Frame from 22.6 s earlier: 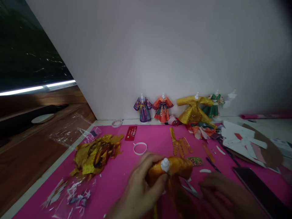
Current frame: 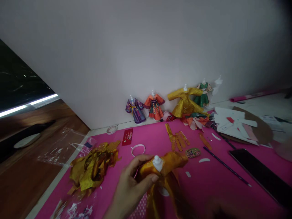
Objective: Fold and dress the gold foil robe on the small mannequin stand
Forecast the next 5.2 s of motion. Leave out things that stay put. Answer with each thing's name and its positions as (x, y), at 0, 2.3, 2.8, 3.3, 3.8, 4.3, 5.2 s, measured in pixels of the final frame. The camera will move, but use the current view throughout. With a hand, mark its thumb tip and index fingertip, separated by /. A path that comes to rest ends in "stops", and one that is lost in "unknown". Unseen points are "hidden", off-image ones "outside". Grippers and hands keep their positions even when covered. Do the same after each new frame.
gold robe on small white mannequin: (162, 182) (163, 182) (163, 183) (169, 187) (168, 189) (165, 190) (171, 186)
left hand: (157, 174)/(152, 161) (160, 164)/(157, 164) (158, 162)/(157, 166) (165, 168)/(162, 172) (169, 170)/(167, 173) (164, 168)/(164, 173) (167, 170)/(167, 165)

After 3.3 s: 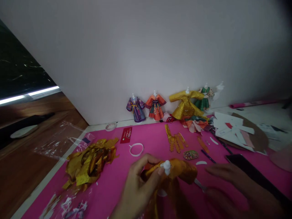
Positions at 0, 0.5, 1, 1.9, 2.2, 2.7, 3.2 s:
left hand: (165, 166)/(162, 170) (170, 169)/(167, 172) (165, 167)/(164, 171) (167, 168)/(167, 164) (167, 166)/(168, 162) (165, 165)/(165, 162) (160, 170)/(159, 161)

